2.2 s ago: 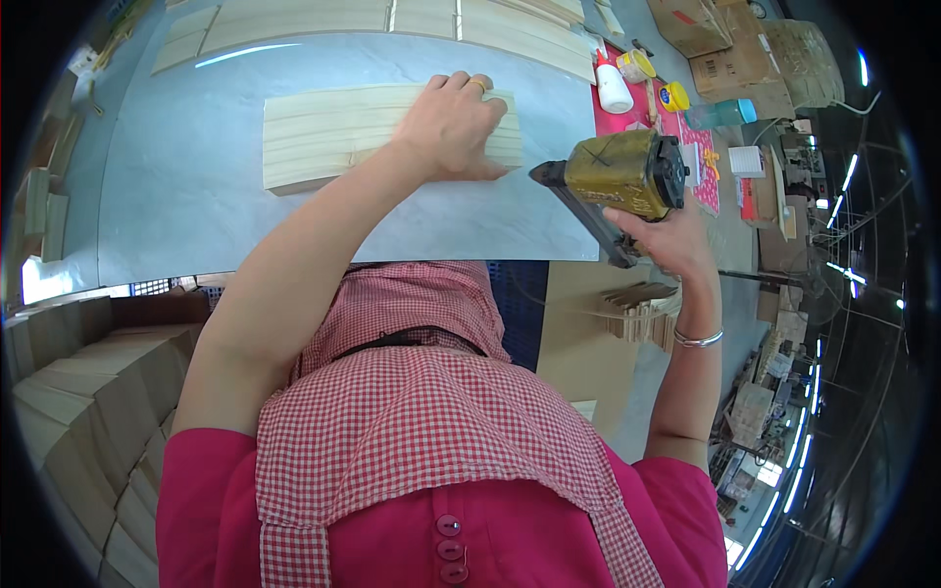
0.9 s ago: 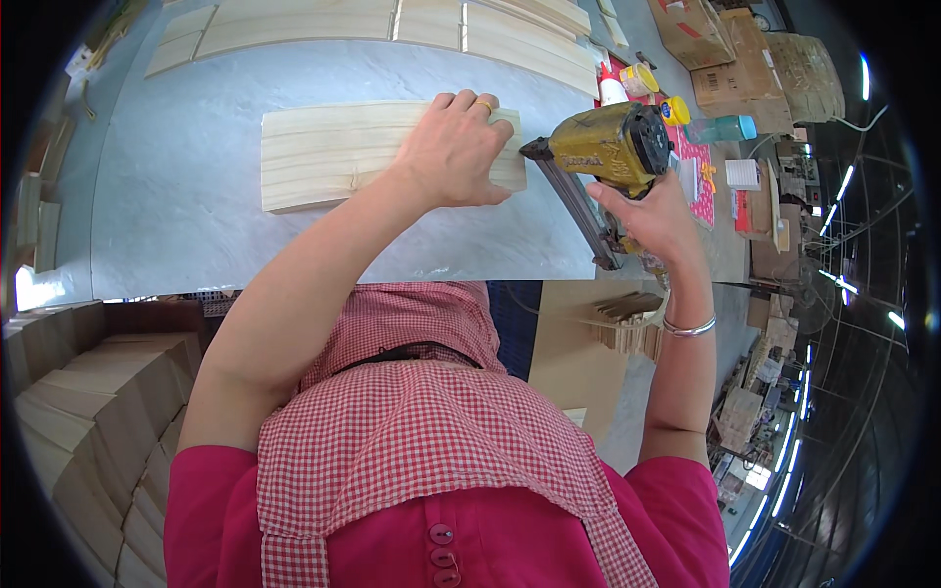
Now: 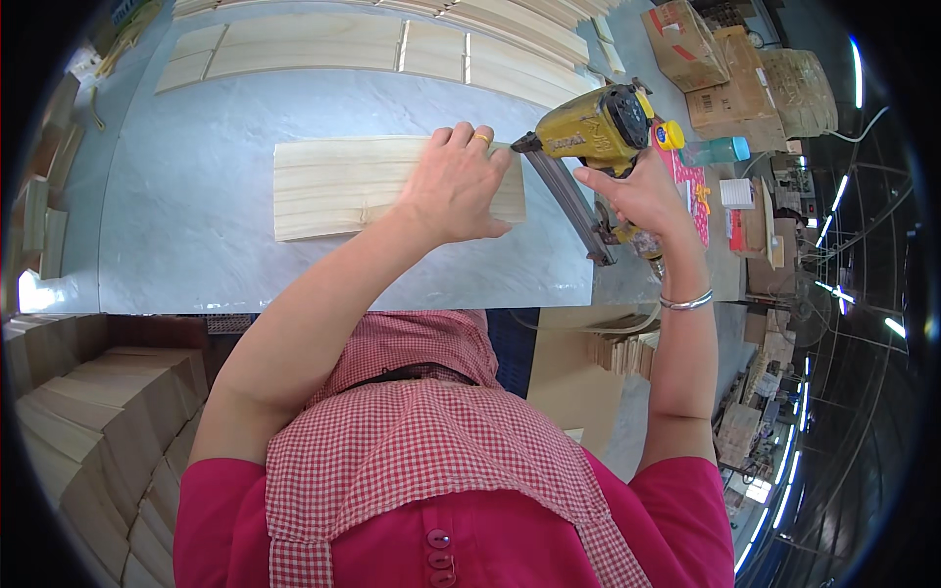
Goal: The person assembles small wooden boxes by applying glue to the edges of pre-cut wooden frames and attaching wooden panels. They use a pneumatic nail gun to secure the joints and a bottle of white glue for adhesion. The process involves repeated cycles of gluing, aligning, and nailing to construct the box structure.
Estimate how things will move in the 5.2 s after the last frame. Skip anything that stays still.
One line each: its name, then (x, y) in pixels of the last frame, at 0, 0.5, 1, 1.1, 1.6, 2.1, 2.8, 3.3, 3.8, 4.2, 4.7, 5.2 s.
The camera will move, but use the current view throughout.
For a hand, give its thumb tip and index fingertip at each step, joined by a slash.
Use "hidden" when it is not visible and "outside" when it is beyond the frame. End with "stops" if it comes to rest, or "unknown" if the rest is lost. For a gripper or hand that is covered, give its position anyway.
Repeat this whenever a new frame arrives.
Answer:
wooden box with bottom panel: (394, 185) (389, 187) (454, 179) (452, 179) (444, 186) (426, 186) (396, 187) (396, 187) (396, 187) (396, 187) (439, 178) (438, 179)
yellow pneumatic nail gun: (593, 135) (617, 176) (587, 204) (584, 201) (575, 213) (481, 245) (456, 189) (440, 167) (436, 107) (452, 85) (554, 95) (555, 99)
left hand: (501, 222)/(490, 163) (313, 234)/(309, 172) (396, 231)/(380, 185) (396, 230)/(378, 185) (382, 239)/(364, 193) (377, 251)/(353, 202) (314, 244)/(297, 215) (314, 248)/(293, 222) (314, 246)/(293, 224) (321, 240)/(295, 219) (456, 218)/(448, 158) (456, 215)/(446, 158)
right hand: (578, 175)/(593, 160) (603, 200)/(619, 172) (574, 243)/(590, 209) (571, 237)/(587, 206) (563, 248)/(578, 218) (479, 291)/(484, 257) (456, 242)/(473, 209) (453, 221)/(466, 183) (447, 159)/(466, 130) (465, 134)/(483, 109) (552, 139)/(568, 116) (551, 140)/(568, 132)

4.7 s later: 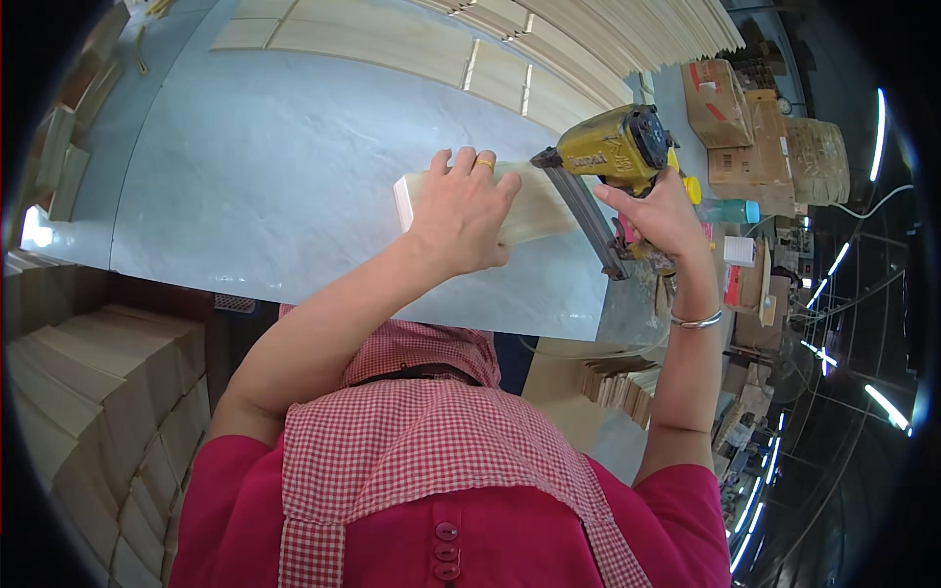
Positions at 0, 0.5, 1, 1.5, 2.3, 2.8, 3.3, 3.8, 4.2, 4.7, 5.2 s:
wooden box with bottom panel: (488, 206) (487, 207) (507, 194) (221, 189) (238, 186) hidden hidden hidden hidden hidden hidden
yellow pneumatic nail gun: (609, 151) (608, 156) (668, 212) (641, 280) stops
folding wooden frame strip: (448, 57) (448, 57) (448, 57) (448, 57) (448, 57) (448, 57) (448, 57) (448, 57) (448, 57) (417, 87) (445, 79)
left hand: (494, 246)/(497, 187) (494, 243)/(495, 187) (475, 243)/(480, 177) (178, 232)/(186, 217) (257, 282)/(216, 244) (243, 530)/outside unknown
right hand: (598, 191)/(614, 171) (597, 192)/(611, 185) (648, 240)/(662, 226) (616, 296)/(643, 286) (468, 250)/(476, 244) (498, 247)/(500, 247) (471, 224)/(480, 211) (488, 216)/(494, 205) (530, 181)/(547, 161) (562, 166)/(564, 142) (599, 185)/(609, 174)

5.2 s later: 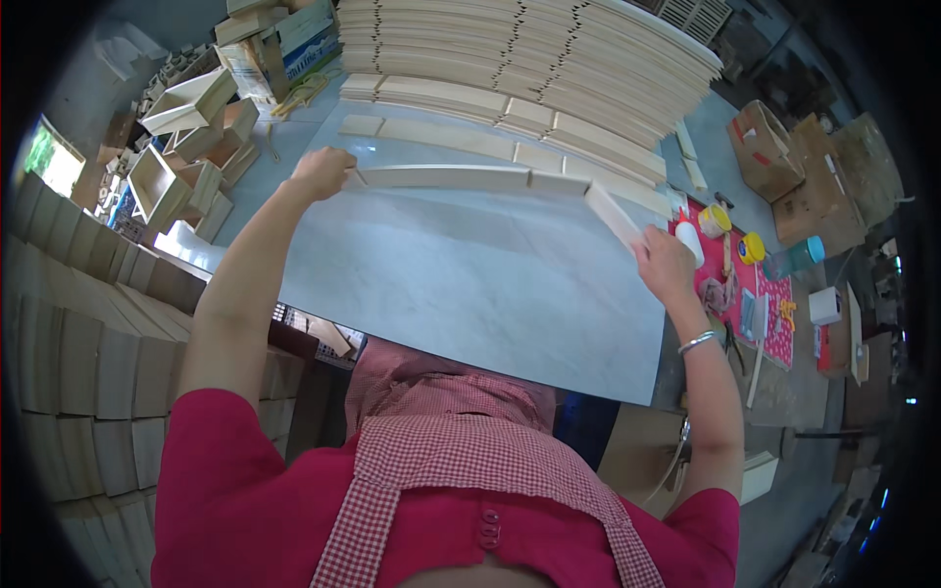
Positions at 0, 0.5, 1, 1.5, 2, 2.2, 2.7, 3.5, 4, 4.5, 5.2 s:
folding wooden frame strip: (500, 179) (479, 258) (481, 257) (504, 277) (496, 268) (490, 265) (498, 264) (493, 263) (489, 271) (490, 271) (504, 274)
left hand: (341, 178)/(351, 175) (385, 235)/(410, 213) (416, 241)/(411, 227) (435, 252)/(432, 213) (420, 247)/(432, 220) (418, 249)/(427, 221) (398, 313)/(402, 229) (407, 312)/(407, 225) (400, 303)/(408, 220) (404, 300)/(430, 243) (423, 303)/(447, 232)
right hand: (636, 251)/(643, 238) (524, 301)/(523, 291) (485, 297)/(500, 284) (495, 305)/(512, 292) (501, 307)/(517, 298) (492, 302)/(508, 292) (575, 305)/(631, 256) (570, 299)/(588, 224) (577, 319)/(587, 246) (581, 320)/(593, 249) (593, 331)/(615, 262)

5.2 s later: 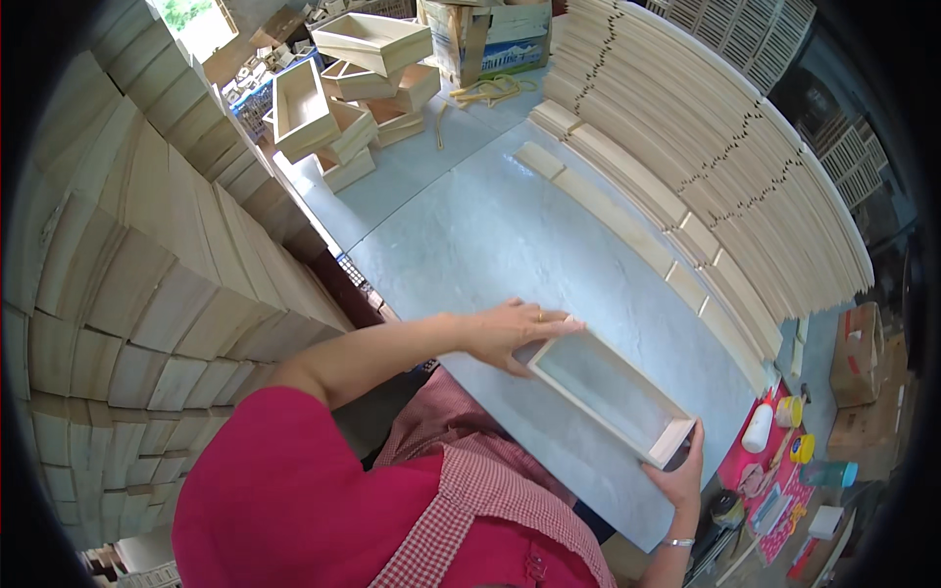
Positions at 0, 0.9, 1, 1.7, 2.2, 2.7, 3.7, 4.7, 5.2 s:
folding wooden frame strip: (610, 392) (608, 393) (609, 391) (609, 391) (609, 391) (609, 391) (605, 388) (634, 349) (636, 356)
yellowish rubber band: (438, 125) (474, 146) (499, 158) (572, 506) (646, 356) (617, 376) (582, 408) (612, 367) (625, 379)
left hand: (523, 375)/(582, 326) (468, 146)/(463, 148) (492, 153)/(487, 155) (558, 501)/(520, 479) (540, 312)/(537, 267) (489, 361)/(541, 314) (525, 363)/(516, 341) (553, 338)/(550, 331) (560, 337)/(545, 345)
right hand: (645, 468)/(698, 417) (655, 474)/(705, 423) (667, 473)/(712, 429) (571, 524)/(581, 525) (663, 472)/(706, 461) (648, 476)/(681, 439) (643, 463)/(653, 484) (568, 385)/(605, 379) (551, 353)/(575, 362)

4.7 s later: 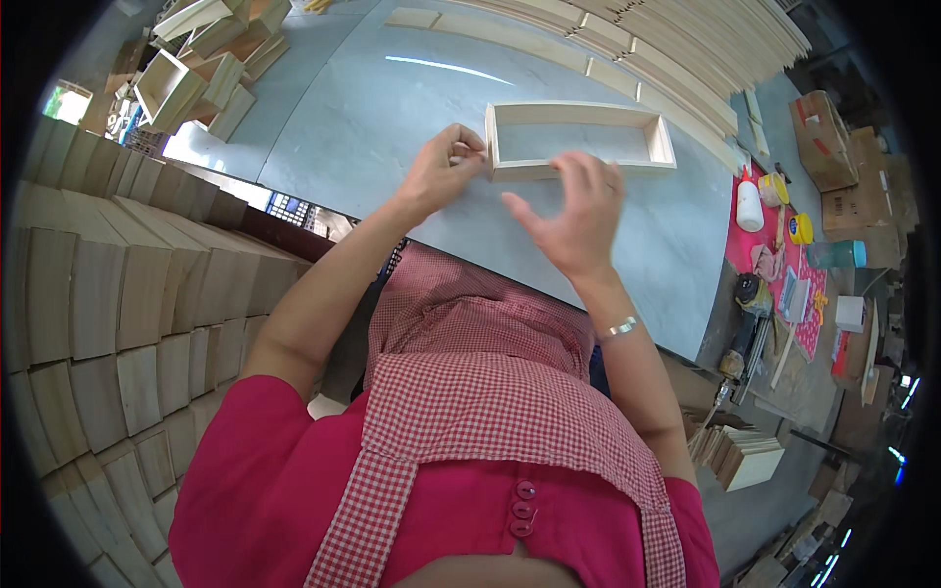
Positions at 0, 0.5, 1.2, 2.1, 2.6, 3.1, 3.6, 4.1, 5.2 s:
folding wooden frame strip: (579, 140) (585, 143) (575, 183) stops
yellowish rubber band: (566, 172) (585, 178) (561, 225) (558, 216) (547, 215) stops
white glue bottle with red nozzle: (748, 203) (748, 203) (748, 203) (748, 203) (748, 203) (777, 200) (583, 194) (565, 175) (656, 190)
left hand: (489, 159)/(483, 156) (495, 154)/(484, 171) (464, 180)/(456, 181) (476, 144)/(476, 152) (456, 173)/(453, 148) (492, 198)/(489, 203) (528, 239)/(515, 244) (527, 241)/(516, 244) (516, 237)/(512, 234)
right hand: (523, 193)/(561, 171) (493, 174)/(521, 170) (669, 237)/(659, 236) (666, 220)/(657, 225) (710, 219)/(730, 213) (768, 198)/(782, 211) (590, 203)/(621, 173) (563, 179)/(596, 153) (654, 192)/(687, 181)

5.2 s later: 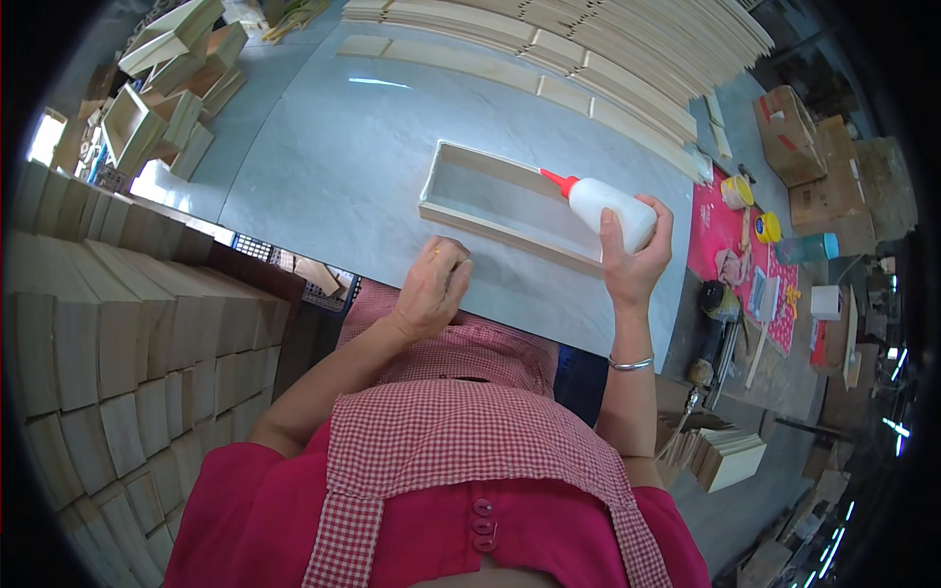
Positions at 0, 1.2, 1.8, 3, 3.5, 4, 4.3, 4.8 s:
white glue bottle with red nozzle: (607, 210) (668, 325) (506, 239) (667, 330) (668, 291) (704, 295) (732, 219) (723, 220)
left hand: (468, 267)/(463, 265) (442, 258)/(449, 254) (471, 270)/(471, 266) (466, 265)/(468, 262) (464, 266)/(467, 261) (399, 288)/(398, 251) (344, 267)/(339, 267) (290, 180)/(281, 196)
right hand: (606, 213)/(641, 198) (666, 327)/(699, 317) (501, 246)/(543, 217) (666, 330)/(696, 325) (673, 293)/(699, 292) (707, 302)/(723, 309) (715, 218)/(734, 232) (759, 401)/(767, 417)

